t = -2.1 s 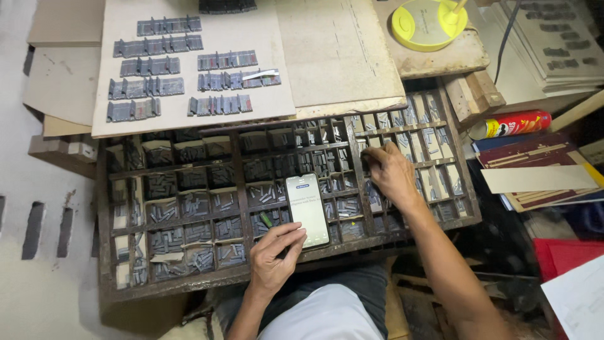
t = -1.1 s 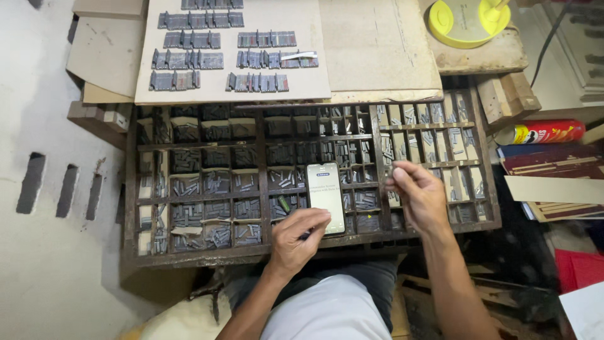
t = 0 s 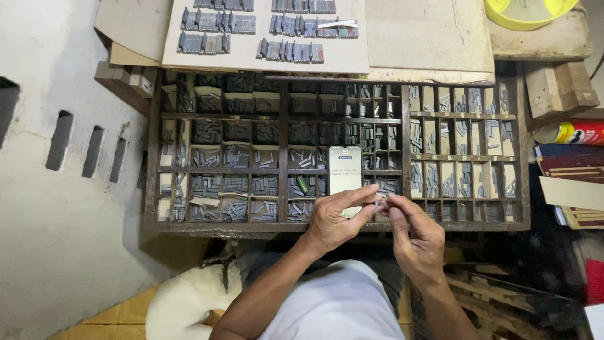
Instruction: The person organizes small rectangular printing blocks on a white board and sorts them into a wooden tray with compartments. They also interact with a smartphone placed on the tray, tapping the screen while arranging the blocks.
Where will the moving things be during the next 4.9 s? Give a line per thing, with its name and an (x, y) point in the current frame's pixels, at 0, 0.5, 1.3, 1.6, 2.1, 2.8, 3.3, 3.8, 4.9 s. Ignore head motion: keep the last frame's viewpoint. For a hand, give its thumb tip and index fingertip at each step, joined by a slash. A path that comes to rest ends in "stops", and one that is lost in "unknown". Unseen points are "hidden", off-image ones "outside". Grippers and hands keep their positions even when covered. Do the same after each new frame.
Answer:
left hand: (378, 208)/(376, 186) (379, 212)/(378, 191) (377, 214)/(380, 191) (364, 209)/(378, 190) (352, 255)/(359, 185) (278, 193)/(280, 187) (278, 182)/(278, 177) (274, 184)/(275, 176) (276, 189)/(275, 177)
right hand: (393, 212)/(390, 195) (390, 213)/(387, 209) (389, 212)/(384, 207) (377, 210)/(375, 205) (354, 197)/(349, 194) (429, 181)/(428, 174) (460, 33)/(460, 12) (436, 37)/(436, 14) (449, 21)/(450, 8)

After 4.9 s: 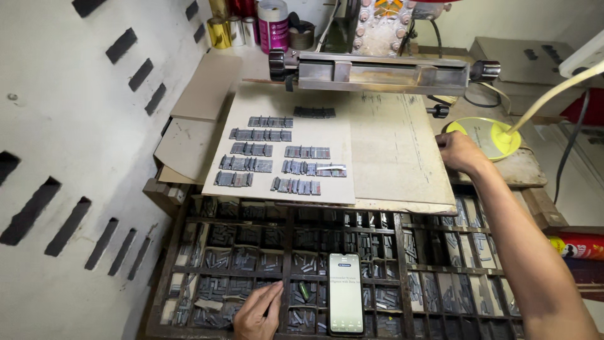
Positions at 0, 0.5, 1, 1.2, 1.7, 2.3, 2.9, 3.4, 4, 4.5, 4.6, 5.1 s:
short row of metal type: hidden hidden hidden hidden hidden hidden hidden hidden hidden (333, 265) (343, 249) hidden
left hand: (281, 295)/(281, 282) (282, 295)/(285, 283) (279, 298)/(284, 286) (280, 293)/(283, 286) (279, 296)/(284, 284) (283, 300)/(286, 280) (281, 296)/(283, 282) (281, 299)/(285, 280) (282, 293)/(282, 281) (336, 272)/(333, 250) (341, 257)/(341, 234) (325, 265)/(344, 257)
right hand: (425, 157)/(425, 147) (454, 137)/(455, 131) (456, 145)/(449, 141) (444, 166)/(443, 162) (450, 164)/(435, 153) (450, 156)/(426, 149) (441, 155)/(435, 160) (433, 158)/(426, 152) (437, 162)/(431, 159) (426, 174)/(424, 154) (411, 199)/(405, 187) (438, 176)/(434, 171)

